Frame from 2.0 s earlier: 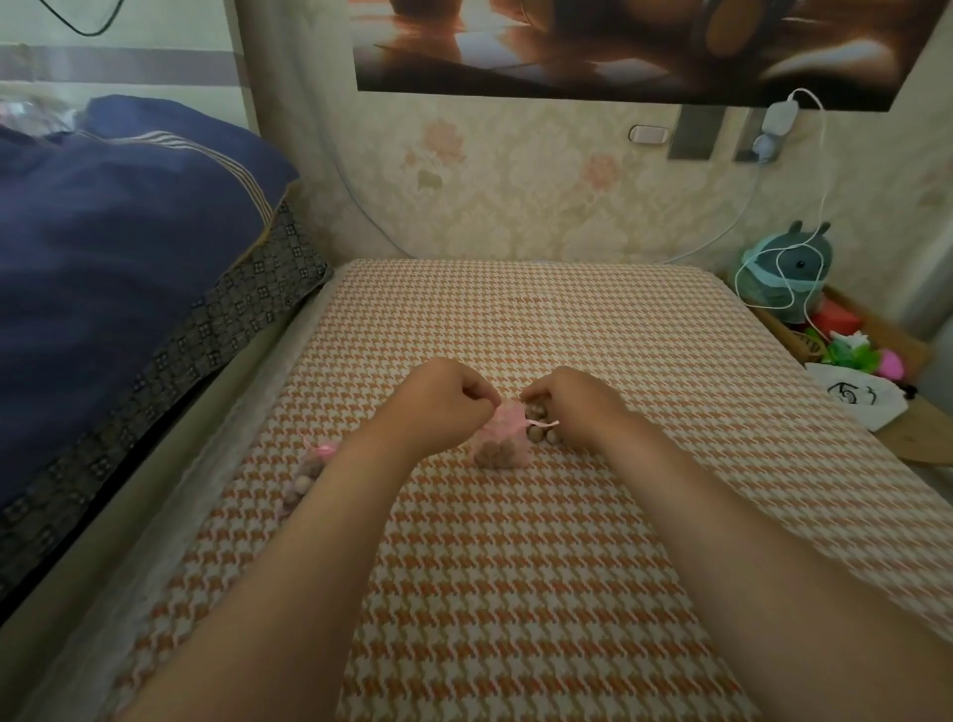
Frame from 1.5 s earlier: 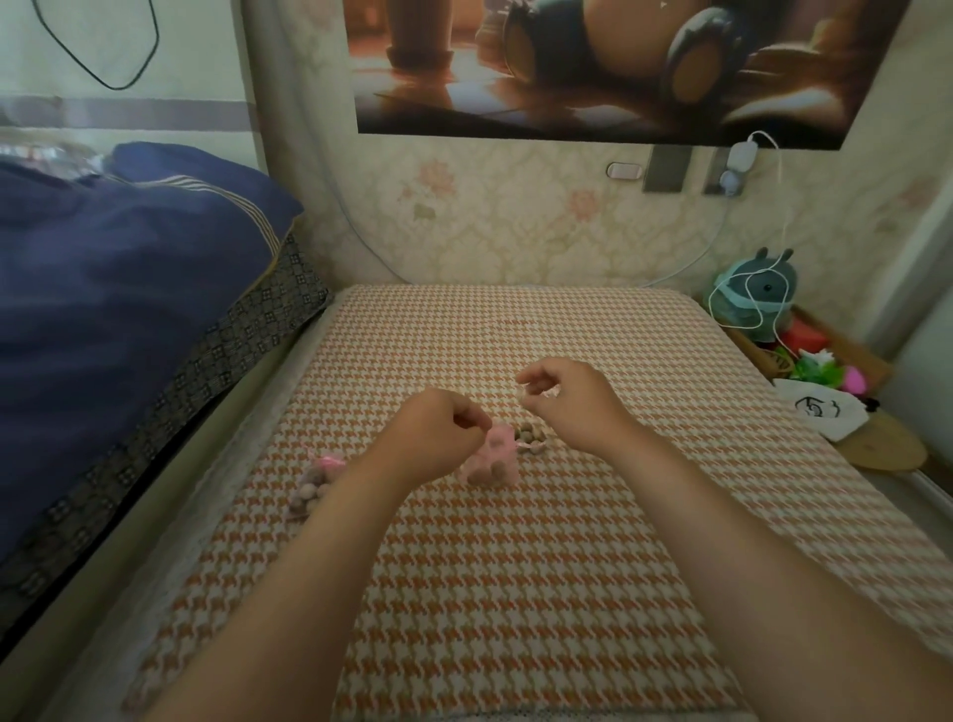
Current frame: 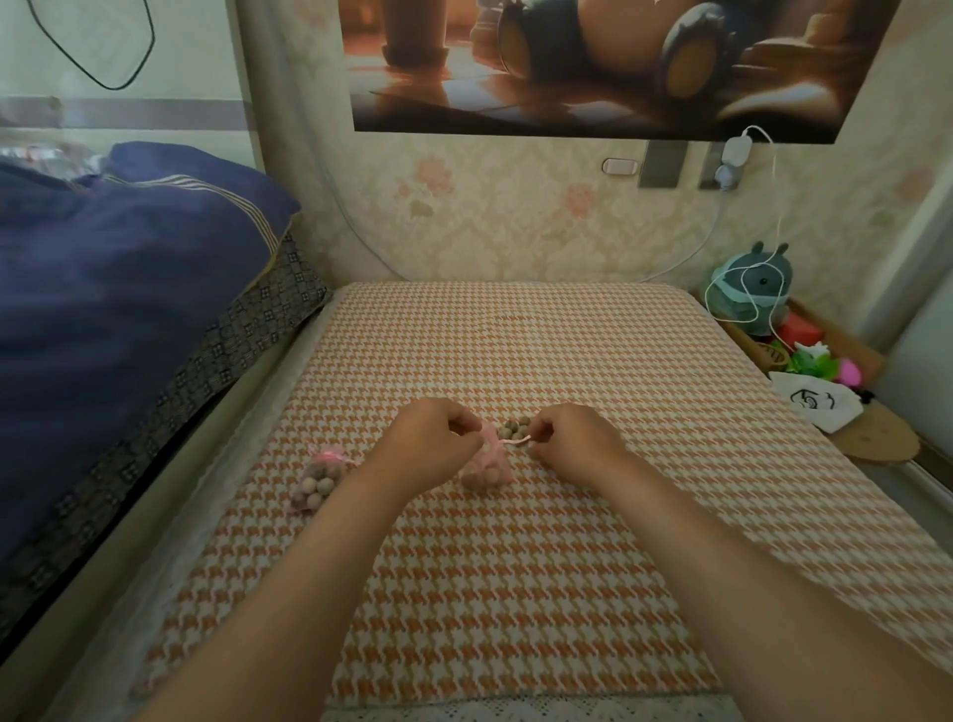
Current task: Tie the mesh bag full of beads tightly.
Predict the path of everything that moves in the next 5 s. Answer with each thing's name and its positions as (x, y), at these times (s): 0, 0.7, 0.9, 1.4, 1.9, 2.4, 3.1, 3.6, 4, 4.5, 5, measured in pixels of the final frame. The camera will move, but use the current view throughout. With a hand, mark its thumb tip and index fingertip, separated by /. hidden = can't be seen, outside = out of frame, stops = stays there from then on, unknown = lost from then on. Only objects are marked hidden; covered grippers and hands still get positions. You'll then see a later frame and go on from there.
pink mesh bag of beads: (485, 462) (489, 467) (483, 468) (525, 460) (529, 461) (532, 462) (503, 454) (485, 457) stops
left hand: (478, 429)/(478, 425) (474, 437)/(491, 424) (471, 433)/(484, 423) (472, 420)/(489, 406) (488, 432)/(498, 430) (533, 411)/(533, 411) (492, 420)/(502, 421) (470, 420)/(485, 420) (484, 428)/(493, 420) (471, 431)/(489, 425) (472, 424)/(487, 424)
right hand: (528, 444)/(527, 439) (473, 432)/(468, 424) (478, 429)/(472, 433) (538, 427)/(538, 451) (534, 420)/(533, 442) (545, 424)/(528, 435) (553, 424)/(538, 417) (536, 439)/(525, 429) (529, 425)/(528, 418) (479, 424)/(475, 413) (515, 406)/(503, 404)

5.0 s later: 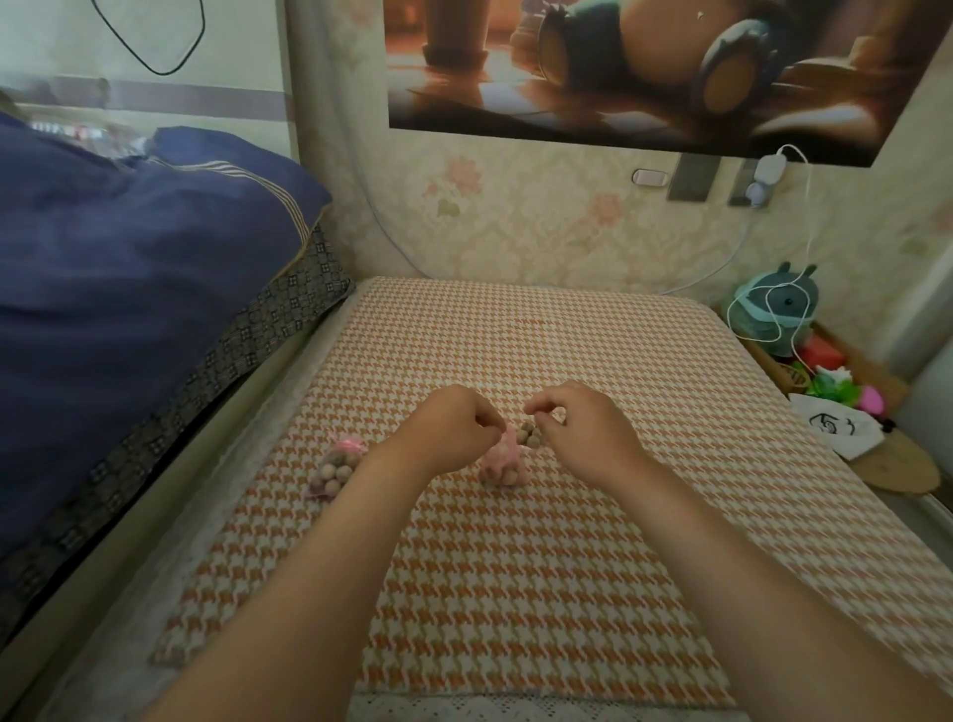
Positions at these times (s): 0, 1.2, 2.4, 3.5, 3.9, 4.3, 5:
pink mesh bag of beads: (503, 462) (503, 464) (539, 459) (548, 464) (526, 456) (518, 455) (512, 457)
left hand: (492, 424)/(507, 425) (489, 428)/(501, 420) (515, 444)/(536, 440) (545, 433)/(554, 427) (510, 424)/(523, 428) (508, 425)/(518, 423) (502, 424)/(515, 424)
right hand: (536, 409)/(523, 406) (489, 424)/(494, 418) (557, 425)/(536, 434) (565, 425)/(544, 428) (567, 410)/(551, 418) (534, 439)/(533, 431) (505, 417)/(507, 411)

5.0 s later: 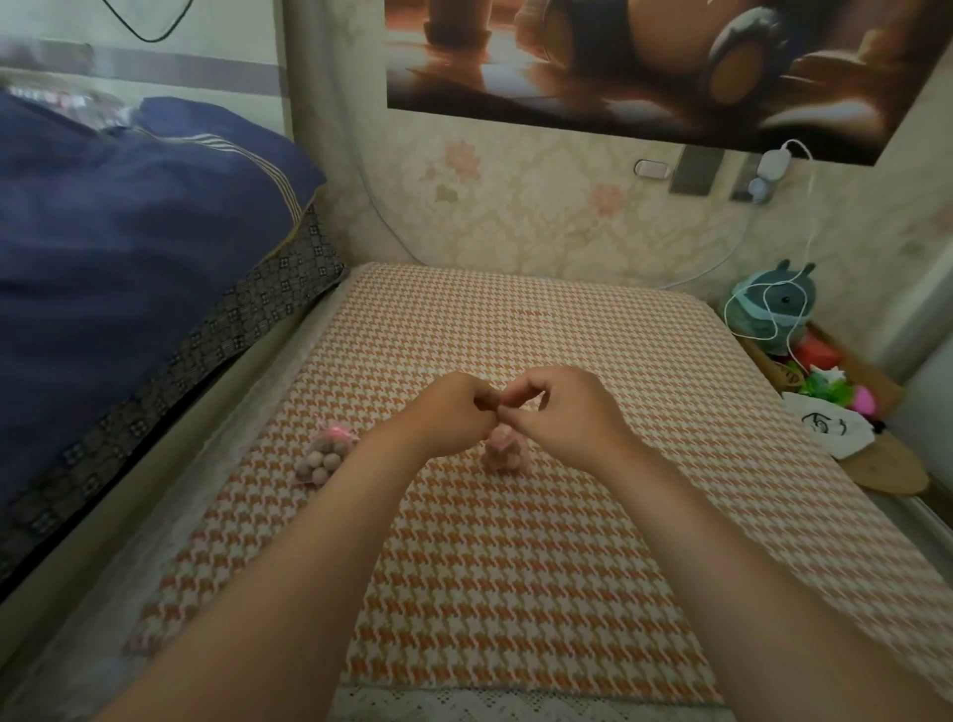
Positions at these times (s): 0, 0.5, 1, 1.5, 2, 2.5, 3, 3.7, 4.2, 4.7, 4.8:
pink mesh bag of beads: (505, 448) (505, 442) (507, 440) (507, 445) (503, 448) (534, 448) (561, 447) (574, 447) (582, 453) (540, 485) (535, 490)
left hand: (495, 414)/(508, 414) (488, 408)/(503, 404) (489, 407)/(502, 404) (495, 412)/(509, 406) (498, 412)/(510, 404) (490, 394)/(510, 392) (518, 429)/(549, 420) (545, 451)/(549, 454) (574, 413)/(575, 410) (556, 455)/(556, 446) (551, 469)/(549, 458)
right hand: (499, 407)/(501, 401) (524, 394)/(516, 395) (516, 427)/(505, 419) (529, 385)/(526, 377) (496, 413)/(496, 404) (556, 419)/(551, 441) (573, 410)/(556, 421) (597, 413)/(575, 431) (592, 419)/(576, 437) (557, 437)/(535, 458) (549, 445)/(526, 463)

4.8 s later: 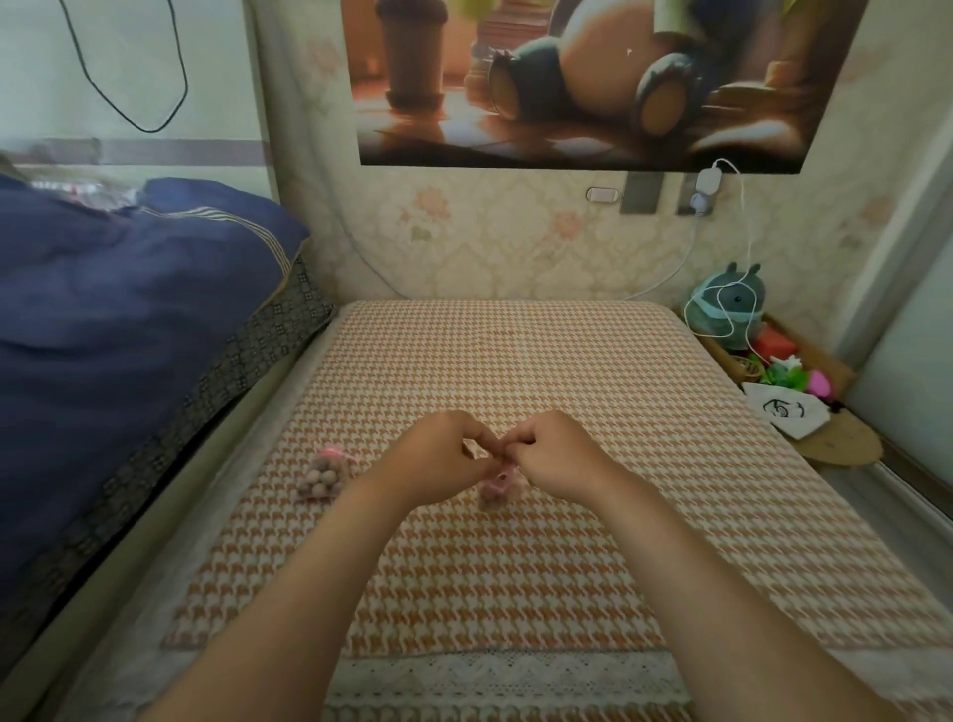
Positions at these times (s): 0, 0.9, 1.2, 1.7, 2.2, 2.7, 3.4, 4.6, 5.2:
pink mesh bag of beads: (499, 482) (452, 497) (453, 492) (449, 502) (451, 497) (452, 499) (453, 478) (453, 511) (455, 521)
left hand: (509, 462)/(508, 454) (448, 491)/(449, 455) (470, 503)/(462, 461) (459, 496)/(448, 492) (463, 487)/(458, 481) (419, 486)/(420, 492) (391, 447)/(392, 476) (434, 434)/(452, 462) (460, 453)/(465, 481)
right hand: (508, 443)/(490, 461) (456, 483)/(460, 484) (461, 473)/(453, 479) (465, 475)/(445, 481) (461, 478)/(450, 462) (478, 472)/(479, 495) (509, 457)/(509, 469) (487, 446)/(480, 454) (478, 448)/(463, 449)

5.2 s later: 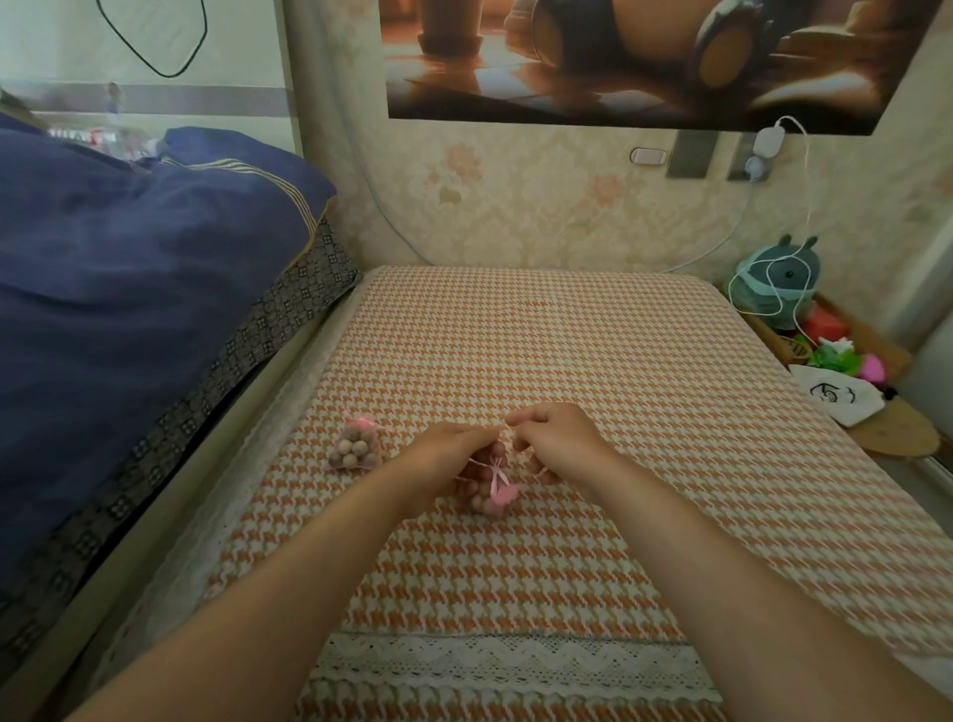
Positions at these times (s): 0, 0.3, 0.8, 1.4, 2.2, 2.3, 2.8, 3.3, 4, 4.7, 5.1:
pink mesh bag of beads: (493, 499) (501, 498) (496, 479) (474, 457) (479, 470) (480, 471) (481, 467) (487, 471) (487, 477) (498, 477) (497, 480)
left hand: (501, 429)/(505, 458) (491, 428)/(500, 458) (513, 487)/(492, 459) (459, 455)/(460, 435) (485, 450)/(463, 434) (482, 450)/(468, 431) (469, 437)/(478, 424) (485, 437)/(487, 432) (494, 443)/(502, 447) (489, 444)/(498, 442) (492, 447)/(496, 442)
right hand: (518, 424)/(501, 424) (485, 456)/(492, 458) (502, 455)/(502, 463) (494, 450)/(486, 460) (493, 446)/(498, 468) (491, 447)/(493, 471) (490, 445)/(480, 460) (500, 447)/(490, 451) (492, 438)/(490, 442) (497, 440)/(497, 443) (499, 452)/(497, 460)

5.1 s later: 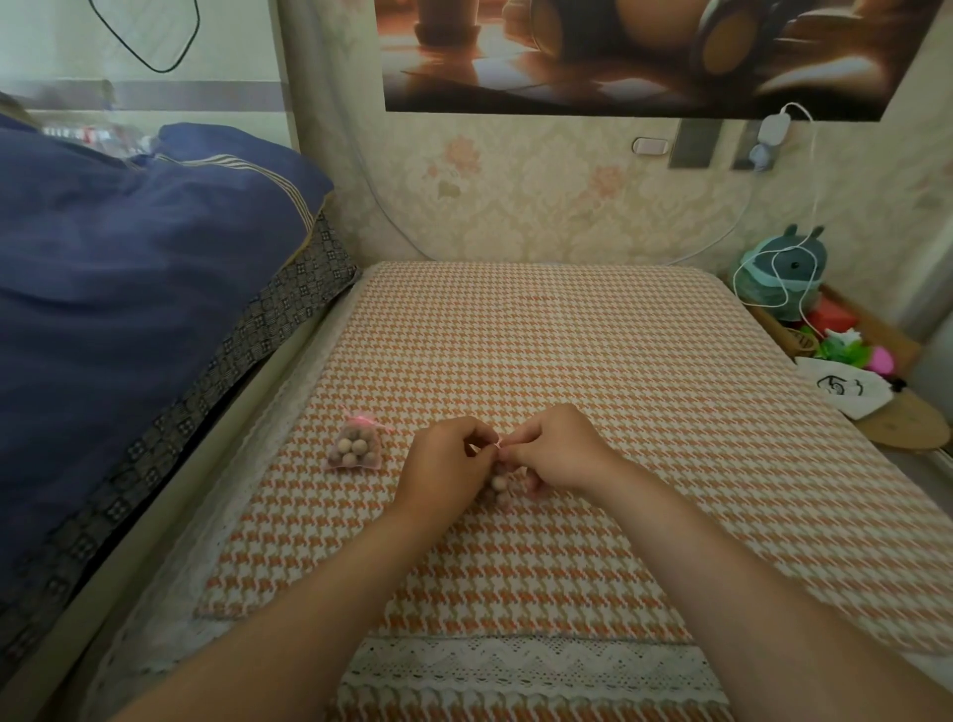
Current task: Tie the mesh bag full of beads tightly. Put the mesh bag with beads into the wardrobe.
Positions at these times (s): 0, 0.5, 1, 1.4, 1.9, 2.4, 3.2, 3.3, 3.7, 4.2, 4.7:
pink mesh bag of beads: (499, 478) (504, 485) (496, 486) (485, 480) (491, 478) (494, 476) (582, 449) (633, 449) (751, 457) outside hidden
pink mesh bag of beads: (353, 445) (353, 445) (353, 445) (353, 445) (353, 445) (353, 445) (504, 440) (548, 449) (702, 433) (885, 316) hidden
left hand: (494, 444)/(497, 439) (500, 463)/(494, 455) (495, 455)/(496, 454) (467, 440)/(464, 455) (462, 448)/(467, 463) (468, 442)/(470, 459) (513, 455)/(515, 427) (559, 465)/(560, 436) (699, 452)/(700, 412) (888, 342)/(872, 313) unknown
right hand: (501, 450)/(499, 458) (506, 456)/(492, 468) (502, 458)/(493, 465) (518, 467)/(516, 467) (524, 472)/(526, 484) (499, 442)/(512, 448) (559, 469)/(578, 413) (610, 465)/(629, 421) (735, 465)/(741, 406) (949, 371)/(939, 332) unknown

